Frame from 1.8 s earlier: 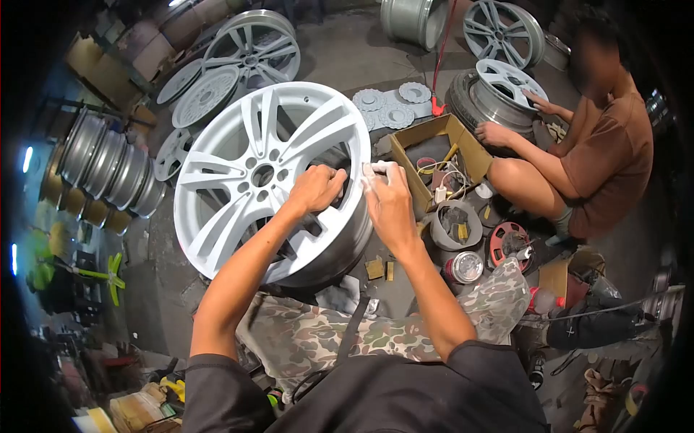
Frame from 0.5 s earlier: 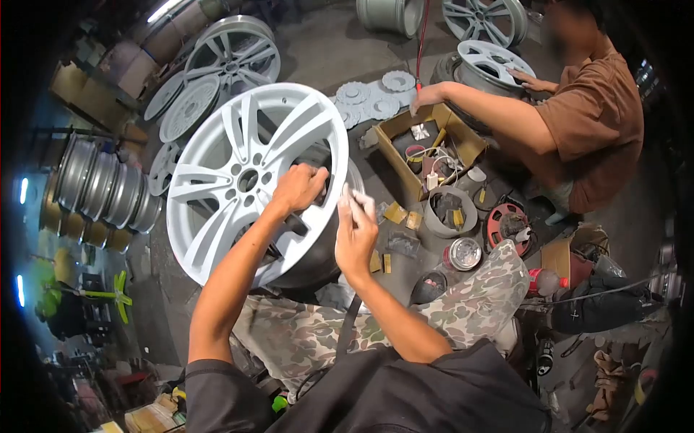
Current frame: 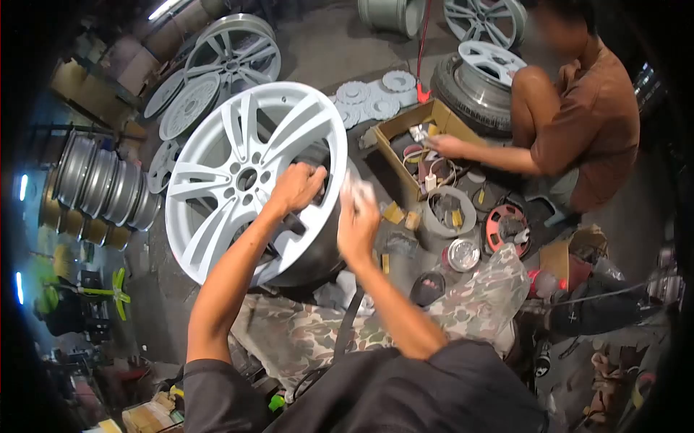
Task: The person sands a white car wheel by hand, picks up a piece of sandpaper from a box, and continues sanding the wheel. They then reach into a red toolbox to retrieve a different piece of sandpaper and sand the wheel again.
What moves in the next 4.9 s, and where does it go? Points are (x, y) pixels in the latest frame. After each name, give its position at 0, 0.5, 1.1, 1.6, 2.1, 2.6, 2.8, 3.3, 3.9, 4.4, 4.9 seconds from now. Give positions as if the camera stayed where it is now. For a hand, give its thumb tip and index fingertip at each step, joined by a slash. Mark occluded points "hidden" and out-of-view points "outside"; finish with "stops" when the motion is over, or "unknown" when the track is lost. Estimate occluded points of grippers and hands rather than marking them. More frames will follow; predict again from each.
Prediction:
red toolbox with black lid: hidden hidden (199, 328) (199, 328) (199, 328) (199, 328) (199, 328) (199, 328) (212, 334) (212, 339) (204, 350)
worn whitish sandpaper piece: (358, 188) (351, 172) (361, 171) (355, 195) (392, 249) (382, 256) hidden hidden hidden hidden hidden
left hand: (322, 169)/(316, 190) (322, 173)/(316, 194) (323, 172)/(319, 190) (318, 170)/(314, 183) (351, 206)/(327, 189) (348, 187)/(321, 166) (318, 184)/(299, 159) (158, 317)/(170, 316) (246, 334)/(217, 328) (212, 349)/(190, 345) (194, 368)/(172, 369)
right hand: (344, 190)/(348, 174) (340, 189)/(341, 169) (349, 170)/(350, 164) (350, 191)/(346, 185) (388, 256)/(391, 259) (373, 260)/(380, 257) (372, 262)/(379, 260) (462, 190)/(462, 185) (428, 258)/(421, 245) (408, 252)/(410, 243) (354, 233)/(359, 230)

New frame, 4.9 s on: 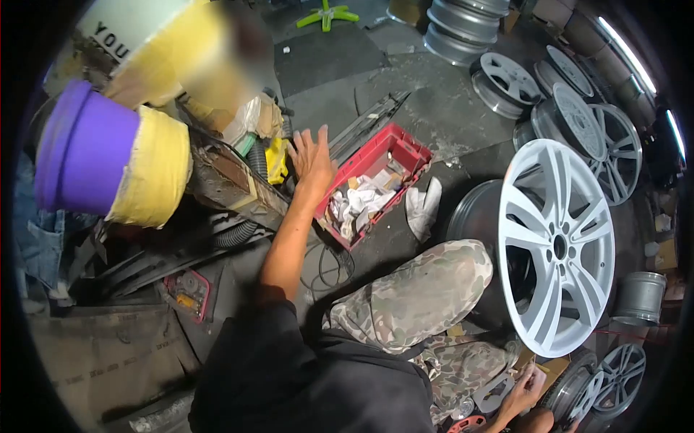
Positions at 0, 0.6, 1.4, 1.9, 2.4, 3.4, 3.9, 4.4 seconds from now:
red toolbox with black lid: (367, 180) (381, 168) stops
purple sandpaper piece: hidden hidden (389, 172) (402, 174) (482, 311) (509, 393) (555, 360) (550, 359)
left hand: (330, 160)/(322, 128) (384, 190)/(383, 185) (380, 176)/(379, 176) (399, 176)/(402, 176) (466, 301)/(475, 293) (569, 352)/(564, 325) (563, 329)/(546, 307) (561, 326)/(545, 308)
right hand: (526, 367)/(525, 367) (499, 330)/(497, 331) (450, 298)/(453, 297) (445, 309)/(447, 308) (477, 321)/(485, 304) (513, 391)/(509, 388) (565, 354)/(558, 350) (562, 353)/(553, 349)

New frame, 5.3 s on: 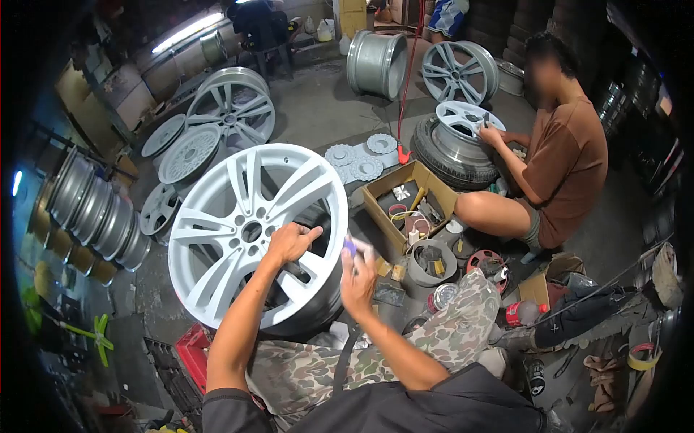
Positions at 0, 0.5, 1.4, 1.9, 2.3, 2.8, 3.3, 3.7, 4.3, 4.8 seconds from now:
purple sandpaper piece: (350, 247) (355, 228) (348, 232) (344, 246) (344, 227) (345, 234) (350, 248) (352, 247) (348, 248) (349, 226)
right hand: (346, 251)/(347, 239) (356, 229)/(346, 230) (348, 240)/(349, 225) (343, 254)/(342, 242) (348, 240)/(346, 227) (344, 245)/(344, 229) (347, 252)/(346, 239) (353, 238)/(343, 233) (344, 254)/(348, 237) (349, 237)/(349, 224)

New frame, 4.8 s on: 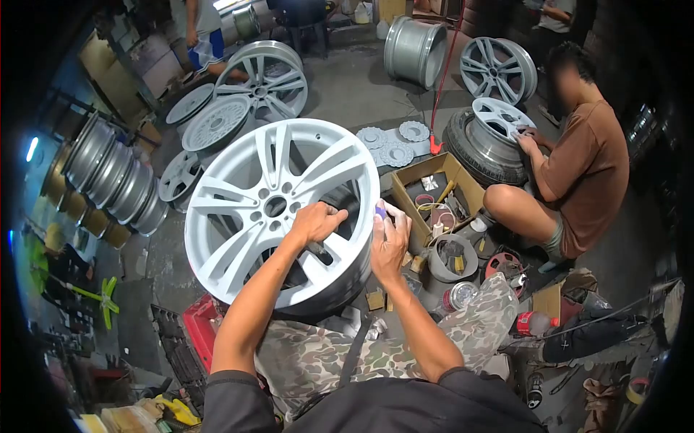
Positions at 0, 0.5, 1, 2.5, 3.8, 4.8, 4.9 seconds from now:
purple sandpaper piece: (381, 212) (373, 239) (379, 232) (449, 219) (425, 231) (422, 239) (423, 237)
left hand: (345, 217)/(335, 226) (345, 214)/(334, 228) (345, 213)/(334, 226) (378, 179)/(350, 178) (362, 216)/(381, 198) (368, 254)/(349, 231) (373, 239)/(351, 224)
right hand: (379, 223)/(380, 210) (376, 232)/(376, 218) (376, 237)/(373, 227) (451, 225)/(451, 229) (427, 235)/(426, 233) stops

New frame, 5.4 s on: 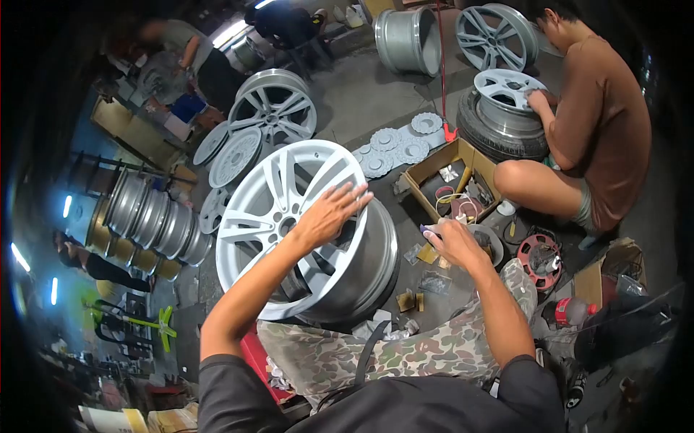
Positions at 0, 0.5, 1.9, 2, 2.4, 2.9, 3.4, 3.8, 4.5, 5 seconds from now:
purple sandpaper piece: (426, 231) (410, 226) (387, 182) (389, 182) (399, 177) (318, 178) (317, 181) (313, 236) (317, 238) (355, 248)
left hand: (340, 217)/(367, 195) (339, 196)/(355, 182) (334, 232)/(330, 236) (343, 239)/(337, 247) (316, 233)/(312, 240) (228, 274)/(232, 282) (254, 297)/(269, 301) (230, 258)/(231, 264) (224, 260)/(234, 272) (262, 236)/(260, 235)
right hand: (428, 234)/(431, 231) (412, 235)/(415, 233) (386, 185)/(389, 188) (390, 188)/(392, 188) (399, 180)/(397, 185) (322, 180)/(316, 170) (318, 183)/(320, 174) (317, 239)/(315, 227) (312, 239)/(324, 240) (360, 247)/(347, 231)

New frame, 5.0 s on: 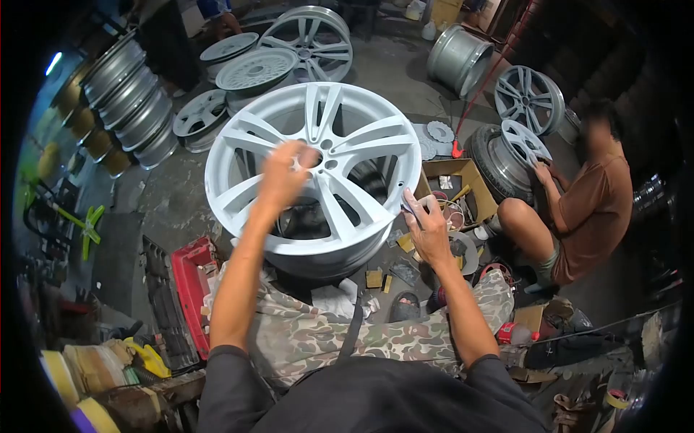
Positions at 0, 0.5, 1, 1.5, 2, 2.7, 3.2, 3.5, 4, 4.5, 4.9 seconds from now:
purple sandpaper piece: (408, 209) (396, 213) (421, 193) (410, 207) (407, 211) (398, 221) (439, 193) (434, 188) (412, 207) (409, 204) (397, 222)
left hand: (312, 154)/(306, 153) (383, 173)/(361, 193) (381, 188)/(366, 182) (375, 192)/(365, 184) (375, 190)/(364, 186) (377, 190)/(362, 187) (377, 188)/(363, 191) (376, 190)/(362, 191) (377, 189)/(360, 193) (377, 186)/(363, 189) (376, 190)/(362, 188)
right hand: (412, 211)/(410, 191) (401, 224)/(396, 207) (418, 205)/(414, 186) (410, 216)/(405, 201) (406, 219)/(403, 207) (397, 230)/(394, 218) (445, 190)/(438, 191) (437, 193)/(440, 191) (423, 215)/(417, 201) (419, 212)/(413, 199) (408, 227)/(403, 214)

